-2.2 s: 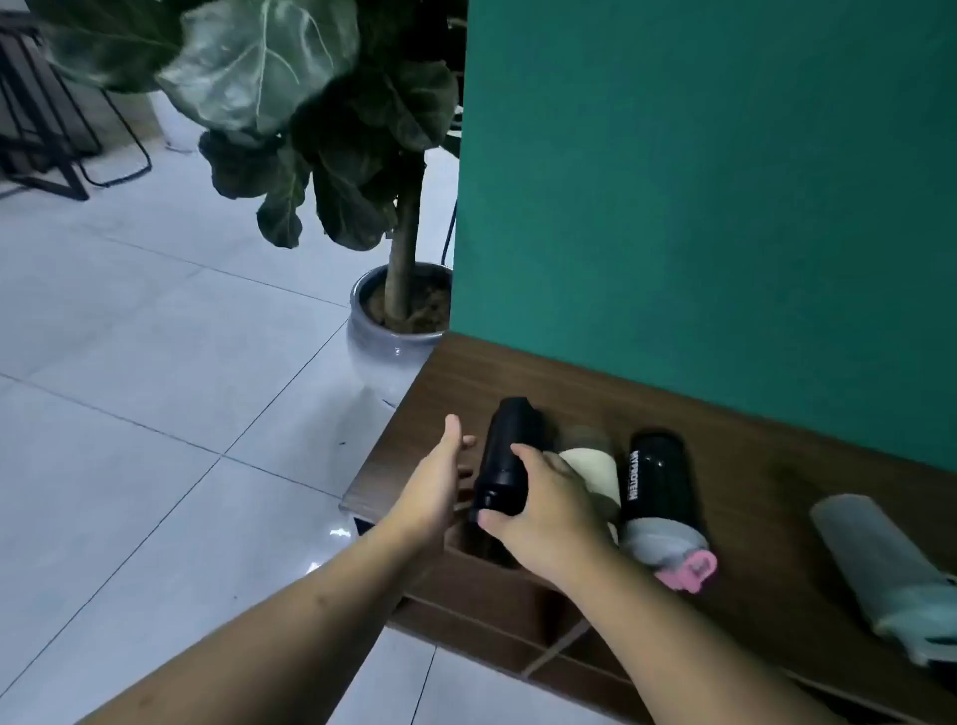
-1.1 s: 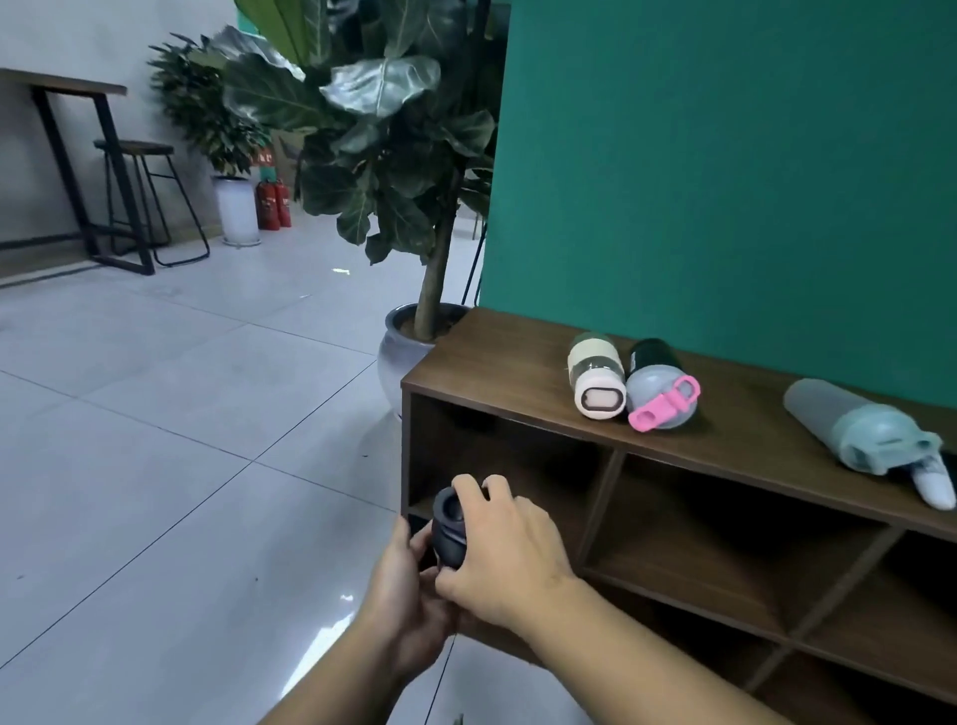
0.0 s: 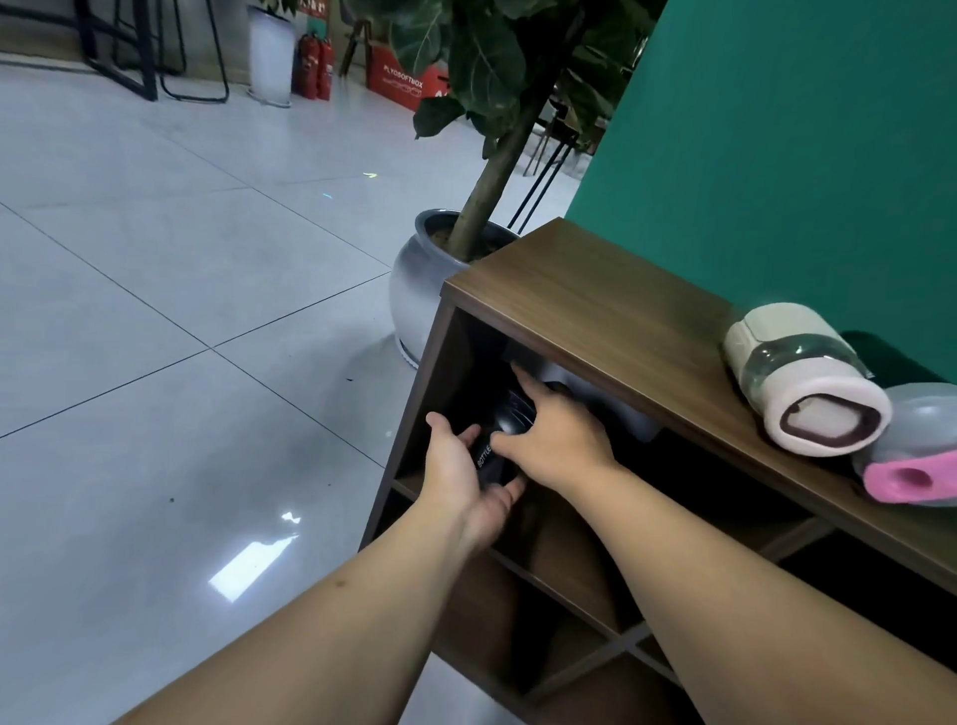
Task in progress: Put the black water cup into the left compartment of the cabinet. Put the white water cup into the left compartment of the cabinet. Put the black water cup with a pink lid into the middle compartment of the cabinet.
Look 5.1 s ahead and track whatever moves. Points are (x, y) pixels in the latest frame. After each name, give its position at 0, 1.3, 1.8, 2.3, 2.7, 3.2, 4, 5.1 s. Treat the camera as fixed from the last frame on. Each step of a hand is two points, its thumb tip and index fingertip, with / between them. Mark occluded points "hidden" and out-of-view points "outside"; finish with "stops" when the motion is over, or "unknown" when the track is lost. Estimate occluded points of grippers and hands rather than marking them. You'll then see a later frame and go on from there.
glass cup with white sleeve and lid: (800, 377) (766, 349) (767, 321) (653, 510) (587, 535) (591, 487) (621, 485) (602, 487)
black shaker cup with pink lid: (905, 426) (905, 426) (905, 426) (905, 426) (905, 426) (905, 426) (905, 426) outside
left hand: (442, 409)/(494, 421) (726, 261)/(773, 325) (724, 258)/(754, 302) (674, 502)/(720, 529) (536, 512)/(601, 545) (557, 470)/(577, 477) (652, 453)/(691, 495) outside
right hand: (487, 437)/(512, 356) (770, 408)/(825, 325) (810, 373)/(834, 289) (667, 608)/(726, 480) (588, 537)/(630, 475) (596, 478)/(625, 445) (699, 507)/(690, 485) outside

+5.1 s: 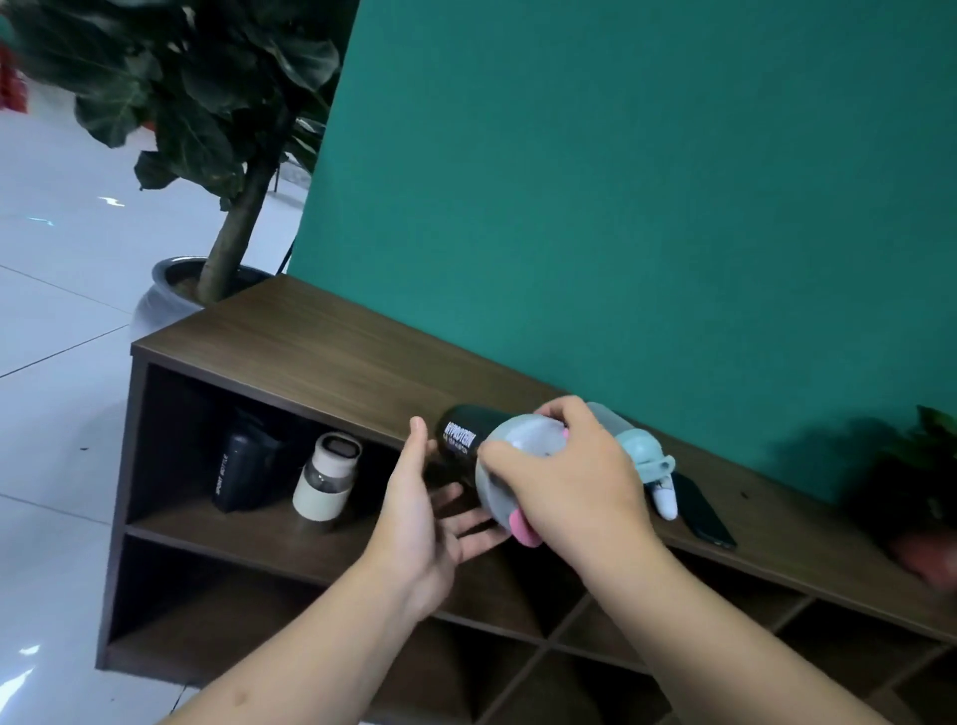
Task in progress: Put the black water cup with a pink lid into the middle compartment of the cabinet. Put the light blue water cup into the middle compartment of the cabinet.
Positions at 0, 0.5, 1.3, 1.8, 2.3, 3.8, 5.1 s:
black shaker cup with pink lid: (501, 456) (461, 620) (456, 518) (451, 503) (461, 515) stops
light blue shaker cup: (634, 447) (634, 447) (634, 447) (634, 447) (634, 447) (456, 607) (501, 551)
left hand: (442, 430)/(477, 457) (480, 589)/(480, 629) (417, 516)/(449, 523) (418, 511)/(428, 509) (568, 539)/(586, 558) (437, 597)/(453, 619) (483, 548)/(506, 562)
right hand: (486, 460)/(528, 449) (426, 683)/(476, 550) (435, 521)/(475, 486) (436, 507)/(475, 489) (585, 511)/(586, 493) (500, 597)/(543, 566) (493, 569)/(535, 522)

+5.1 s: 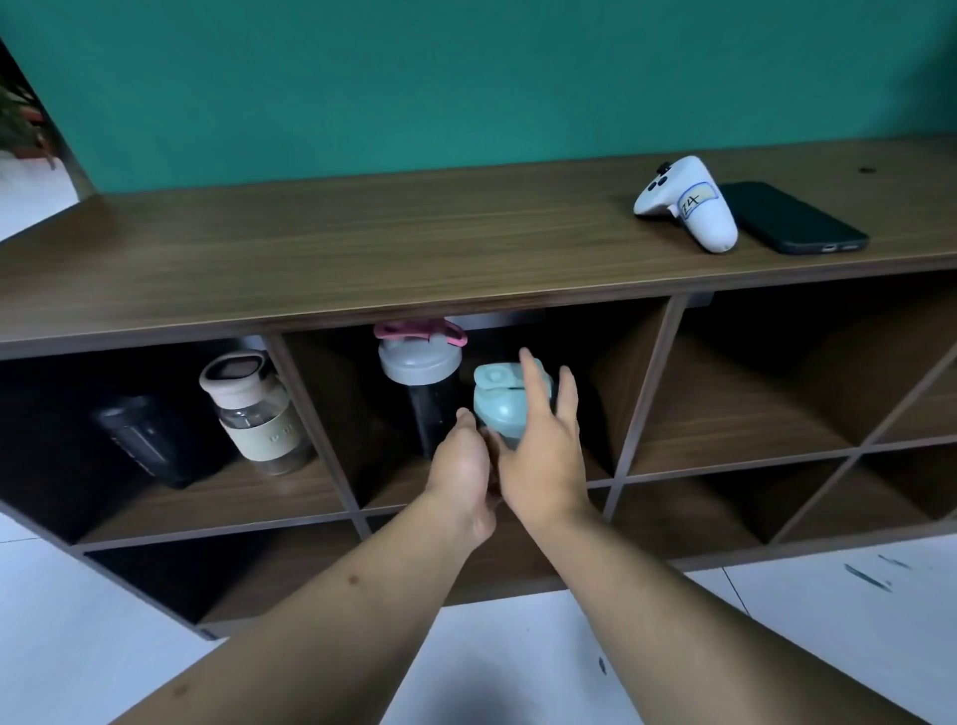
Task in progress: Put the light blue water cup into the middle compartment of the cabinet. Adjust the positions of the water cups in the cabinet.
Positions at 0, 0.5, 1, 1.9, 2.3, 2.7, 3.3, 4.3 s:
light blue shaker cup: (510, 404) (515, 402) (526, 382) (535, 390) stops
left hand: (468, 412)/(508, 416) (473, 401)/(516, 409) (481, 379)/(513, 385) (375, 401)/(411, 402) (379, 419)/(417, 422) (221, 488)/(270, 495) (209, 436)/(260, 428) (102, 443)/(131, 427)
right hand: (492, 432)/(522, 351) (497, 454)/(553, 403) (508, 433)/(567, 386) (415, 436)/(459, 385) (420, 442)/(454, 409) (312, 588)/(303, 595) (219, 454)/(257, 411) (138, 471)/(178, 409)

